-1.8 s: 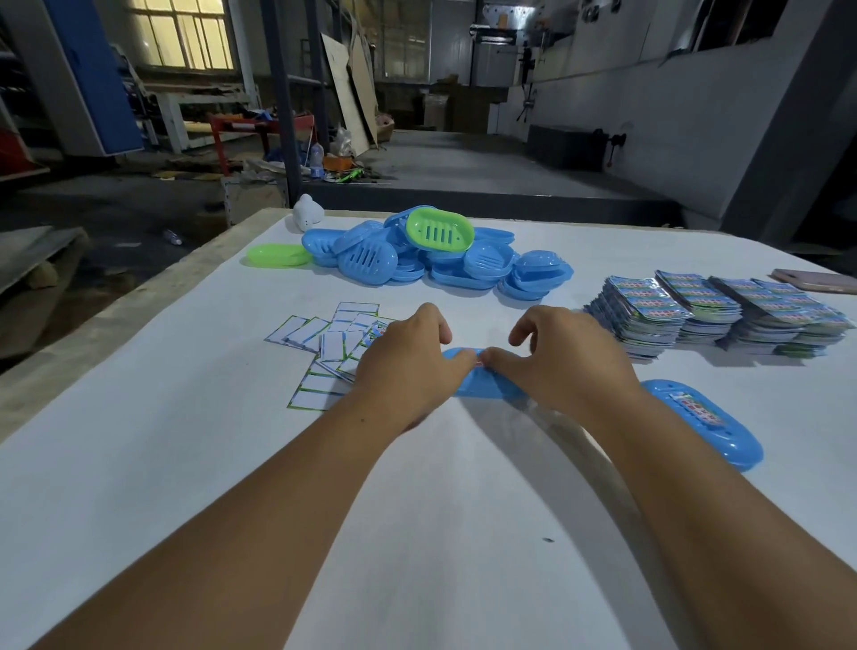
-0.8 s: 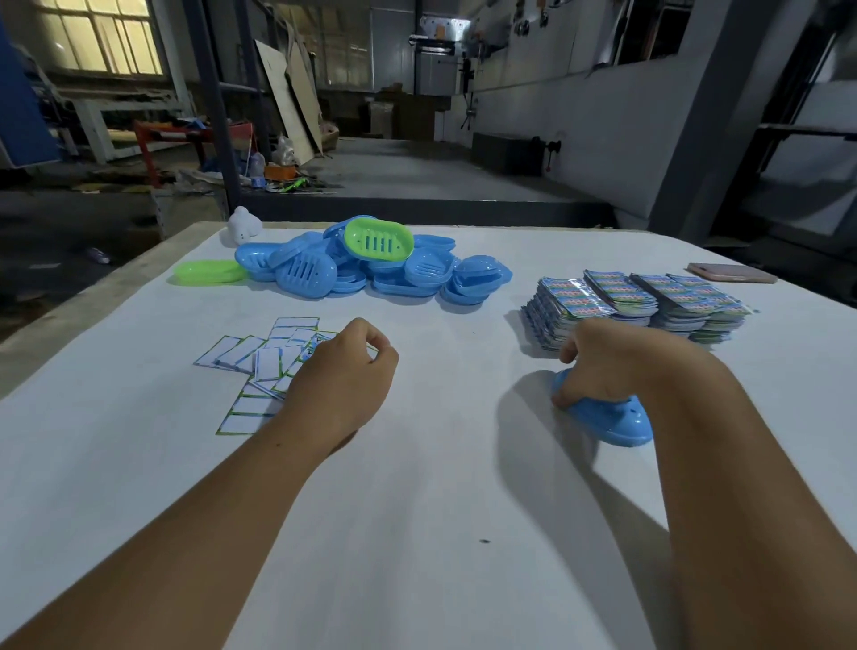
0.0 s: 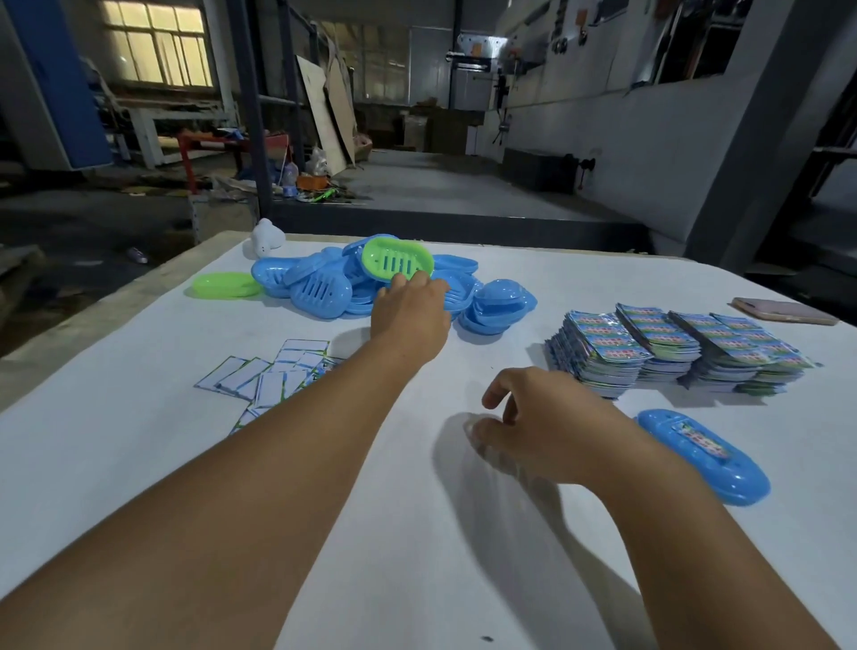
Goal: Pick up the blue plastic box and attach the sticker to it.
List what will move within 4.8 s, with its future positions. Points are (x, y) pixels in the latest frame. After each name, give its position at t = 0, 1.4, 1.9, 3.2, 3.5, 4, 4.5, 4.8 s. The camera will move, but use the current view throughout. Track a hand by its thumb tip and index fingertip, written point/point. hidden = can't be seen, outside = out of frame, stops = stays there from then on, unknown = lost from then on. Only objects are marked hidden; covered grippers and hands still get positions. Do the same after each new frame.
blue plastic soap box: (450, 288) (416, 412) (419, 431) stops
mostly used sticker sheet: hidden hidden (327, 392) (416, 396) (418, 408) (389, 392) (366, 388) (336, 386)
small colorful sticker: hidden hidden hidden (413, 380) (413, 377) (424, 377) (432, 376) (449, 359)
small colorful sticker: hidden hidden (334, 381) (421, 351) (413, 350) (401, 349) (369, 348) (342, 346)
left hand: (442, 305)/(440, 285) (337, 363)/(339, 393) (325, 400)/(309, 371) (386, 384)/(396, 392) (398, 384)/(407, 397) (360, 371)/(363, 390) (326, 367)/(323, 398) (295, 357)/(294, 385)
right hand: (471, 419)/(484, 399) (415, 433)/(416, 381) (423, 450)/(424, 400) (424, 368)/(448, 376) (405, 375)/(402, 383) (438, 374)/(433, 393) (452, 378)/(448, 400) (468, 362)/(452, 373)

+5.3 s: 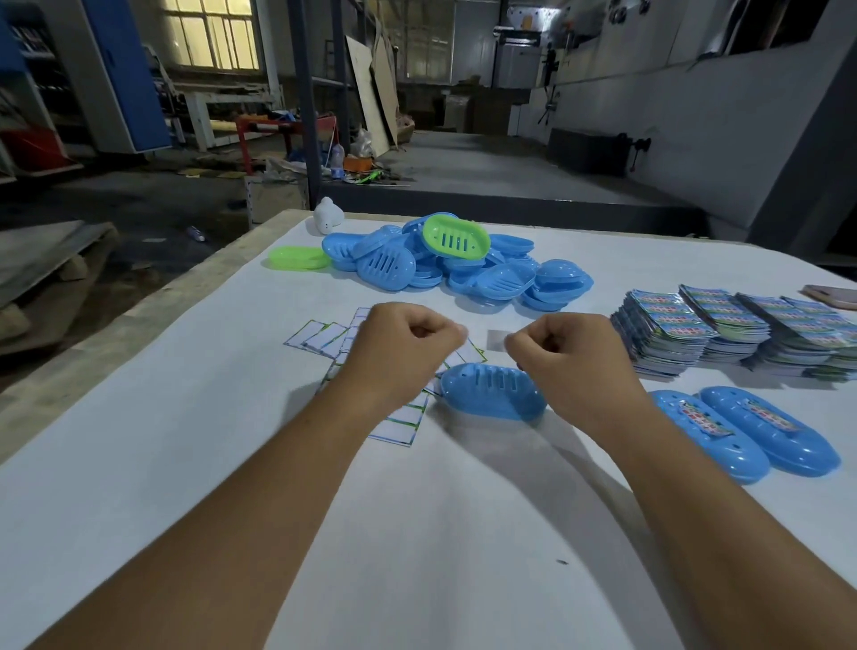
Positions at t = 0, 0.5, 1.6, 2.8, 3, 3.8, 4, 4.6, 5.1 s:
blue plastic soap box: (493, 391) (493, 391) (493, 391) (496, 390) (518, 398) (678, 441) (687, 422) stops
blue plastic soap box: (505, 280) (505, 280) (505, 280) (505, 280) (505, 280) (505, 280) (505, 280) (499, 278) (485, 281)
small colorful sticker: (499, 340) (484, 336) (495, 354) (500, 375) (524, 386) hidden hidden hidden hidden
small colorful sticker: hidden hidden hidden hidden hidden (401, 346) (398, 346) (395, 325) (393, 326)
left hand: (465, 329)/(459, 340) (485, 328)/(491, 342) (479, 344)/(474, 362) (474, 360)/(455, 349) (441, 335)/(451, 351) (416, 343)/(379, 324) (409, 346)/(380, 317) (397, 330)/(388, 317) (387, 327)/(384, 314)
right hand: (518, 342)/(522, 365) (486, 337)/(485, 357) (512, 343)/(524, 369) (477, 385)/(478, 349) (491, 398)/(483, 354) (628, 403)/(599, 357) (621, 403)/(595, 356) (513, 309)/(511, 274) (512, 270)/(514, 249)

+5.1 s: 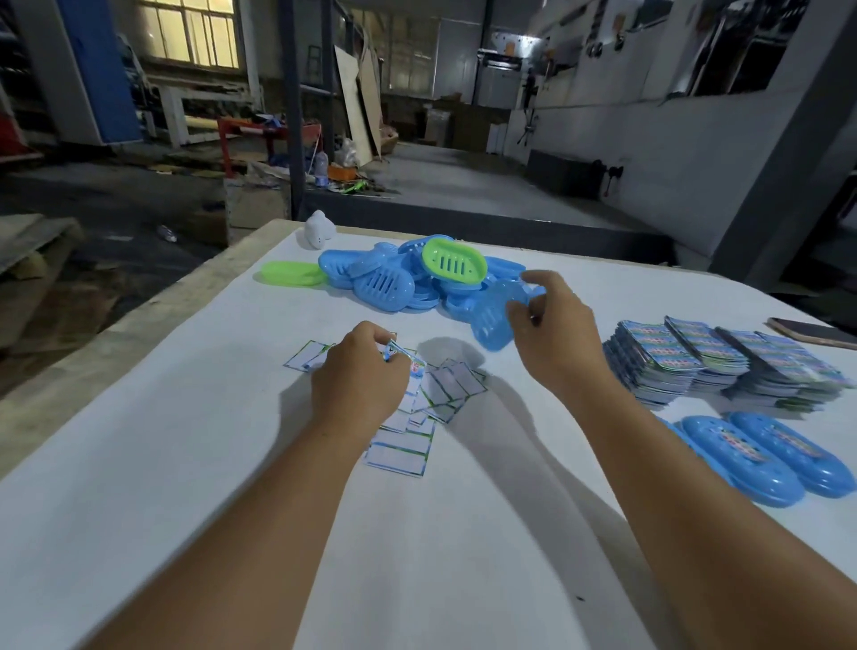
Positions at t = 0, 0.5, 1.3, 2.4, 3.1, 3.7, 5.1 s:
blue plastic soap box: (501, 315) (495, 405) (526, 421) stops
mostly used sticker sheet: (406, 369) (431, 376) (495, 384) (499, 407) (489, 388) (465, 400) hidden
small colorful sticker: (399, 351) (439, 342) (490, 343) (483, 365) (498, 351) (535, 350) (495, 355)
left hand: (394, 352)/(390, 339) (426, 338)/(417, 337) (455, 339)/(471, 362) (474, 353)/(483, 374) (457, 342)/(461, 360) (461, 363)/(450, 380) (483, 347)/(478, 363)
right hand: (518, 300)/(519, 279) (528, 380)/(523, 385) (505, 337)/(500, 345) (486, 360)/(479, 372) (512, 354)/(506, 377) (552, 347)/(543, 367) (515, 349)/(513, 364)

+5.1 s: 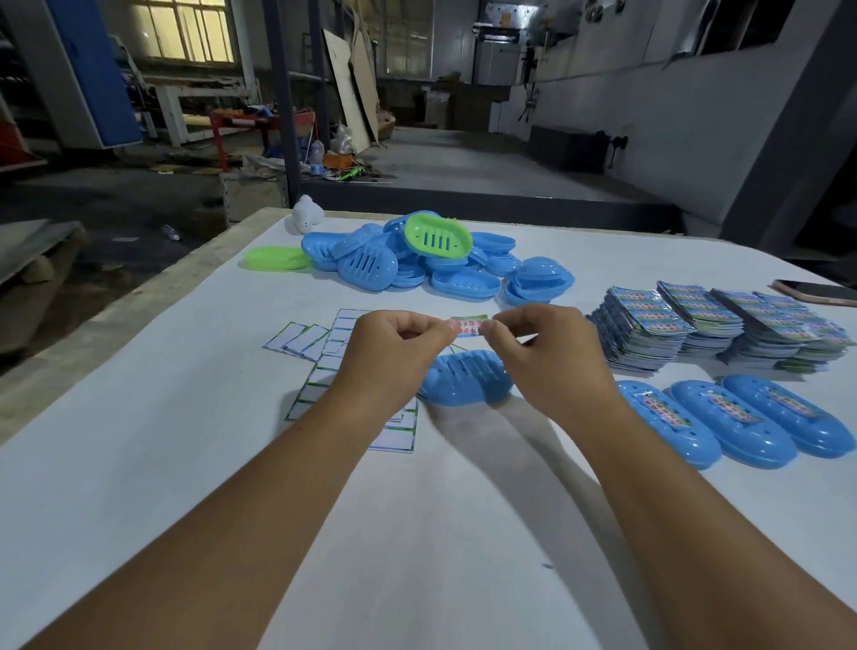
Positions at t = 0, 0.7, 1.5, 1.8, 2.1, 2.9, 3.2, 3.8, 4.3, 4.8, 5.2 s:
blue plastic soap box: (466, 378) (466, 378) (464, 382) (463, 377) (581, 434) (699, 423) stops
blue plastic soap box: (465, 281) (465, 281) (465, 281) (465, 281) (465, 281) (465, 281) (472, 283) (462, 251) (477, 316) (499, 392) (505, 397)
small colorful sticker: (469, 326) (469, 338) (467, 365) (468, 365) hidden hidden hidden hidden (688, 416) stops
left hand: (455, 318)/(451, 334) (459, 326)/(453, 351) (460, 363)/(433, 377) (441, 343)/(424, 350) (437, 349)/(428, 355) (434, 333)/(430, 341) (456, 299)/(457, 276) (465, 266)/(457, 276) (454, 317)/(469, 311) (425, 338)/(414, 361) (497, 403)/(491, 370)
right hand: (490, 319)/(488, 334) (483, 329)/(497, 358) (480, 358)/(496, 371) (454, 389)/(432, 351) (514, 411)/(553, 387) (572, 392)/(551, 367) (550, 392)/(536, 366) (529, 359)/(532, 332) (473, 339)/(490, 288) (507, 424)/(491, 378) (585, 312)/(585, 288)

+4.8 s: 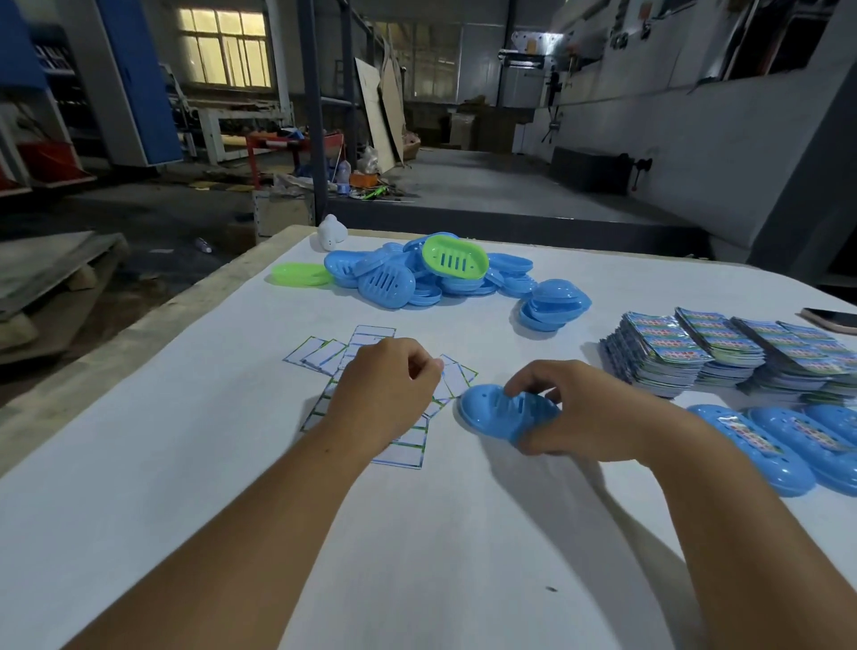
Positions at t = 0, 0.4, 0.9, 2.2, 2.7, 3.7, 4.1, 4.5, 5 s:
colorful sticker sheet: (663, 338) (662, 334) (662, 330) (503, 374) (509, 394) (482, 380) (461, 385) (453, 401) (428, 378)
small colorful sticker: hidden hidden hidden (497, 334) (495, 351) (497, 342) (510, 349) (530, 343) (501, 357)
left hand: (439, 357)/(427, 379) (506, 424)/(502, 391) (509, 406)/(493, 382) (463, 338)/(467, 357) (480, 349)/(485, 362) (475, 344)/(462, 376) (454, 351)/(432, 375) (456, 369)/(437, 389) (421, 350)/(421, 344)
right hand: (516, 445)/(502, 399) (598, 337)/(599, 312) (693, 357)/(673, 348) (505, 335)/(526, 336) (488, 345)/(488, 359) (514, 338)/(514, 369) (541, 342)/(539, 366) (550, 334)/(547, 351) (522, 354)/(522, 376)

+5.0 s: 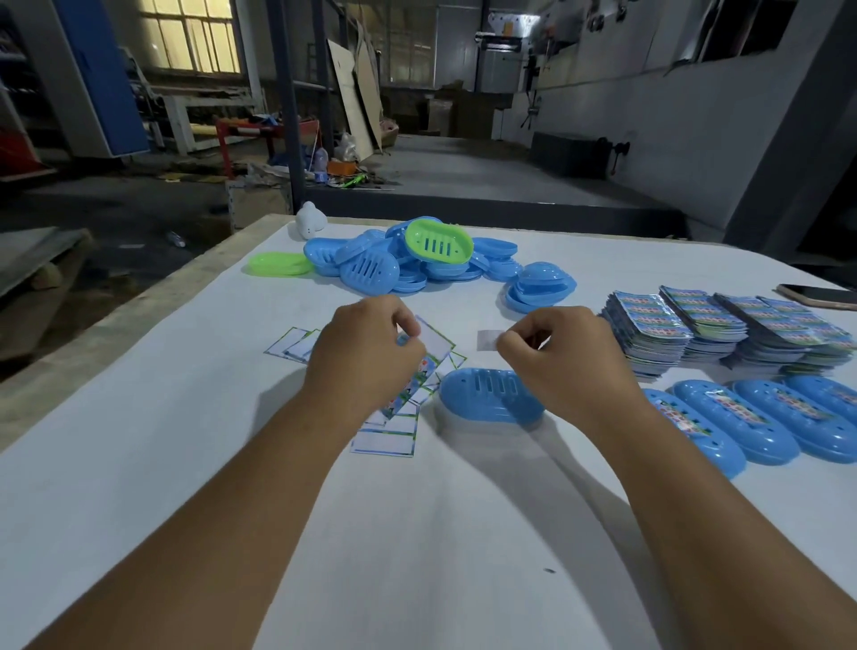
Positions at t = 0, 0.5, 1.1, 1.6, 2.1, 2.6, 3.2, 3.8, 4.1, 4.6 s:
blue plastic soap box: (491, 397) (491, 397) (491, 397) (491, 397) (491, 397) (495, 400) (536, 410) (664, 443) (642, 443) (642, 443)
colorful sticker sheet: (416, 365) (392, 373) (365, 382) stops
small colorful sticker: (490, 340) (484, 342) (485, 344) (485, 330) (486, 371) (493, 380) hidden hidden hidden hidden
left hand: (407, 336)/(407, 330) (406, 341)/(398, 356) (478, 340)/(488, 345) (476, 311)/(476, 333) (472, 362)/(466, 379) (485, 375)/(464, 381) (433, 349)/(430, 351) (433, 357)/(429, 357) (482, 332)/(482, 322) (544, 298)/(540, 295)
right hand: (511, 336)/(511, 358) (507, 337)/(509, 360) (491, 339)/(496, 361) (492, 314)/(493, 343) (493, 359)/(523, 384) (499, 373)/(531, 389) (498, 397)/(500, 365) (623, 401)/(610, 383) (566, 373)/(557, 355) (559, 339)/(565, 352)

